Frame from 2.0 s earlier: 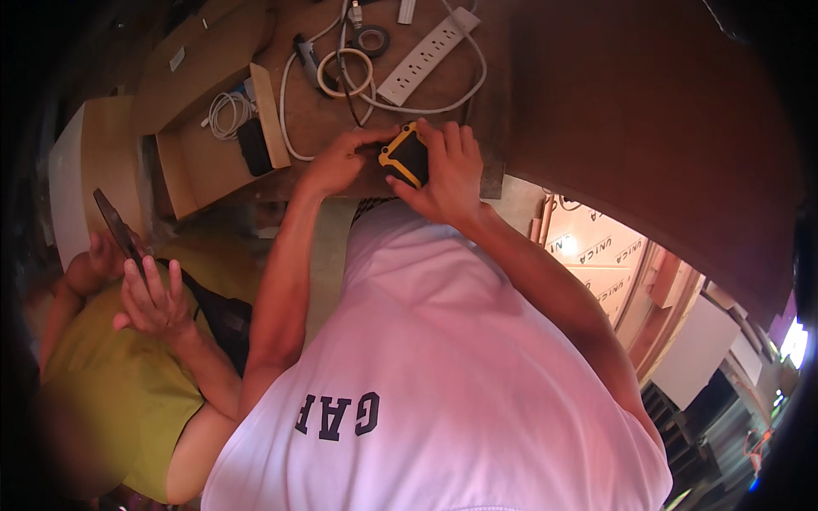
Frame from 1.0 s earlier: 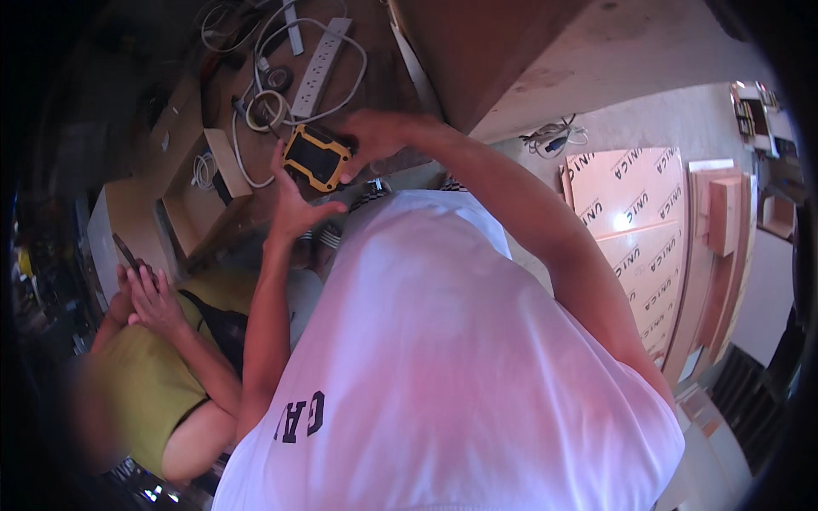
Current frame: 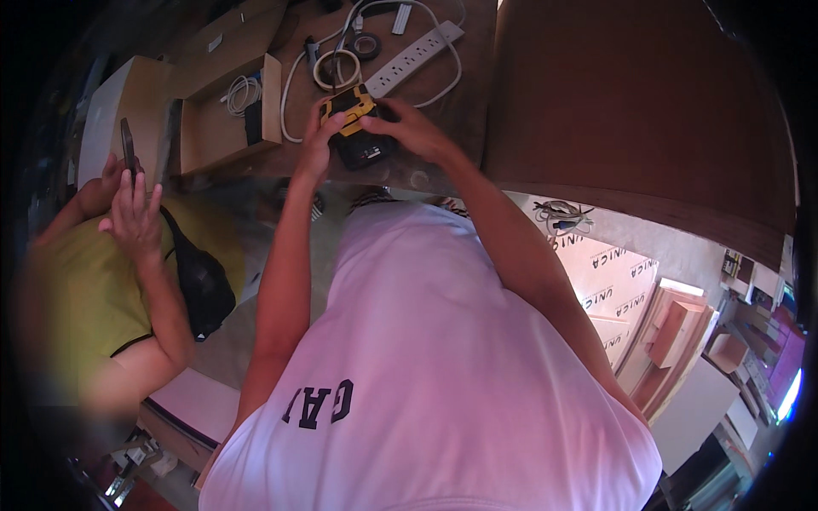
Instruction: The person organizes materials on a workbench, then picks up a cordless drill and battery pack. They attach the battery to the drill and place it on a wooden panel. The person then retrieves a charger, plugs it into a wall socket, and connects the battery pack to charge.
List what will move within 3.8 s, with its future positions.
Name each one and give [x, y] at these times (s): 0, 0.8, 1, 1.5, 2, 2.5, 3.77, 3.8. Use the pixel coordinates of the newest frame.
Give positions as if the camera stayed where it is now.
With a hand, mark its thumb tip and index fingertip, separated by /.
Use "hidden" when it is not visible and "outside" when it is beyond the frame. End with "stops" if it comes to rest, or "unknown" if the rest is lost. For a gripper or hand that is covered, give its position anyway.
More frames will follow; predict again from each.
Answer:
yellow and black battery pack with charger: [354, 124] [352, 116] [355, 114] [360, 116] [348, 119] [364, 120] [363, 102] [365, 99]
left hand: [337, 112]/[337, 98] [305, 150]/[308, 77] [330, 120]/[308, 68] [334, 116]/[328, 69] [325, 115]/[327, 69] [325, 105]/[339, 78] [299, 135]/[304, 61] [304, 134]/[308, 60]
right hand: [359, 124]/[363, 106] [383, 76]/[371, 72] [360, 86]/[369, 77] [358, 91]/[369, 86] [351, 95]/[377, 90] [366, 104]/[396, 76] [354, 162]/[380, 47] [355, 160]/[382, 47]

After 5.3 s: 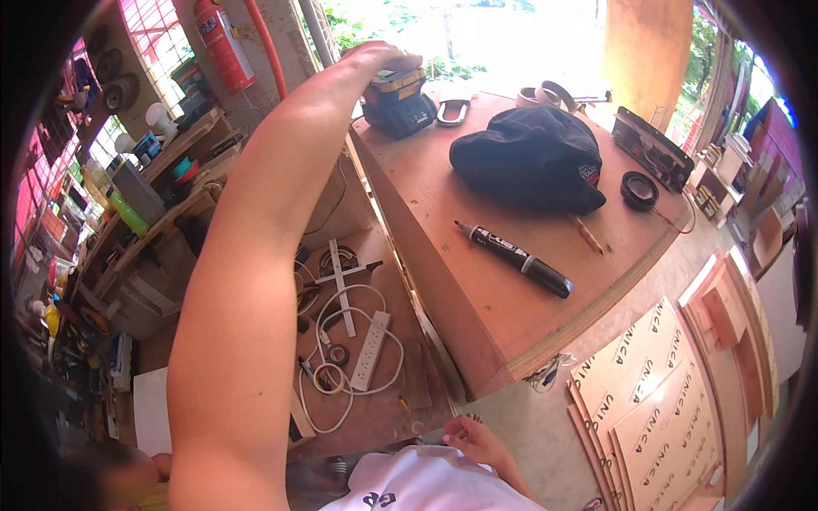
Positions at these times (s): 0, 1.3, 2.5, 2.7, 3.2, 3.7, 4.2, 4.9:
cream masking tape roll: [329, 378] [329, 378] [313, 362] [307, 370] [323, 376] [325, 382] [316, 385] [330, 382]
black electrical tape roll: [336, 354] [336, 354] [336, 354] [336, 354] [345, 354] [343, 393] [313, 411] [258, 430]
left hand: [425, 63]/[400, 63] [243, 180]/[246, 171] [330, 368]/[317, 370] [326, 374]/[314, 376] [341, 390]/[329, 390] [362, 398]/[333, 381] [322, 413]/[304, 397] [300, 301]/[298, 299]
right hand: [443, 440]/[448, 428] [444, 455]/[448, 441] [409, 433]/[409, 421] [377, 397]/[377, 389] [346, 361]/[343, 343] [341, 382]/[340, 384] [324, 394]/[319, 382] [359, 421]/[345, 399]

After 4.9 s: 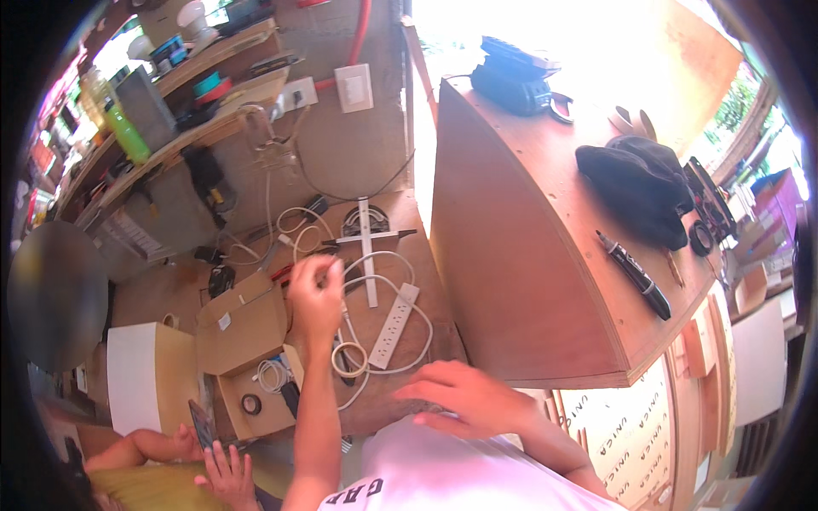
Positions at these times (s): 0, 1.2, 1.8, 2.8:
yellow and black battery pack with charger: [514, 77] [514, 77] [514, 77] [456, 46]
black charger cord with plug: [297, 98] [289, 93] [368, 61] [336, 259]
left hand: [330, 267]/[326, 264] [302, 91]/[294, 89] [368, 56]/[349, 57] [332, 197]/[365, 192]
right hand: [419, 421]/[403, 395] [471, 414]/[471, 395] [463, 455]/[449, 433] [444, 29]/[453, 2]

